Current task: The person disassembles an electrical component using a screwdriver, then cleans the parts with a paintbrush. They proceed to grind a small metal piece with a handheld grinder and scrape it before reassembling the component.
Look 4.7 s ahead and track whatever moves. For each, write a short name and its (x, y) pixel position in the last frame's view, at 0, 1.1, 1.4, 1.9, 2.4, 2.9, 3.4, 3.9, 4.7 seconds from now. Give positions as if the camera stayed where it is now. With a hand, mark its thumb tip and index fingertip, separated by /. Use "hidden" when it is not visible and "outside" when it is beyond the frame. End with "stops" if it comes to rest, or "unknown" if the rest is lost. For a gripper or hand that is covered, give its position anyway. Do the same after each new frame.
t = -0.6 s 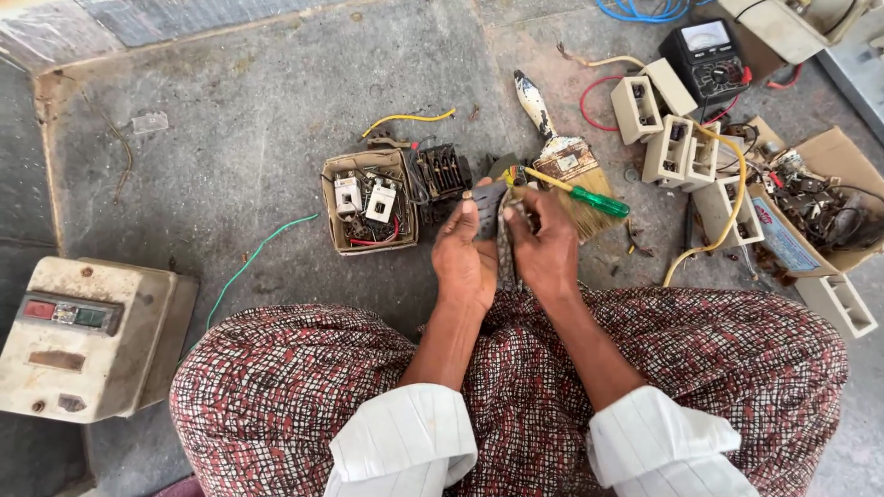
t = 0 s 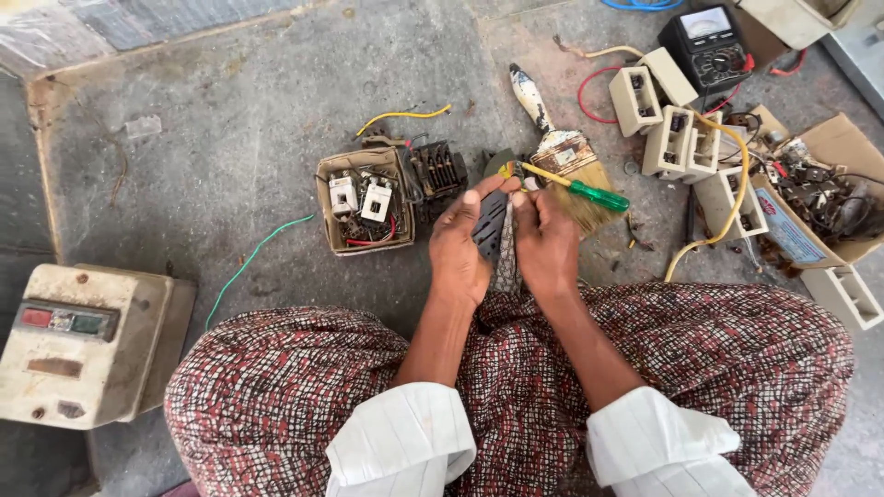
dark grey slotted plastic component: (489, 225) (478, 209) (482, 210) (482, 208) (483, 216) (482, 213) (485, 215) (473, 232) (478, 212)
checkered cloth rag: (508, 248) (502, 246) (509, 254) (513, 237) (520, 237) (512, 256) (508, 255) (499, 226) (497, 251)
left hand: (471, 189)/(500, 178) (448, 182)/(485, 172) (441, 185)/(489, 175) (434, 183)/(493, 175) (421, 184)/(492, 174) (402, 185)/(490, 173) (403, 186)/(497, 176) (449, 189)/(487, 178) (455, 192)/(480, 178)
right hand: (518, 199)/(522, 201) (487, 236)/(484, 225) (486, 247)/(484, 243) (490, 230)/(490, 223) (503, 230)/(503, 222) (493, 253)/(492, 244) (492, 251)/(492, 244) (485, 219)/(485, 207) (484, 241)/(487, 237)

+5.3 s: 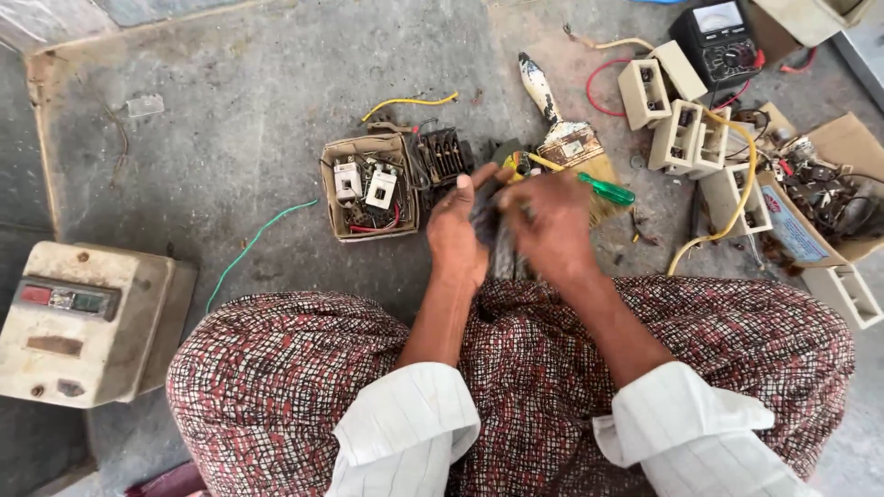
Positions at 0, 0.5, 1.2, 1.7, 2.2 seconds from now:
checkered cloth rag: (507, 251) (531, 253) (535, 221) (527, 227) hidden
left hand: (461, 177)/(496, 168) (464, 169)/(498, 160) (478, 168)/(539, 180) (489, 179)/(536, 176) (490, 181)/(524, 178)
right hand: (508, 201)/(506, 202) (549, 211)/(544, 207) (518, 217)/(523, 205) (502, 212)/(502, 200) (513, 214)/(511, 214)

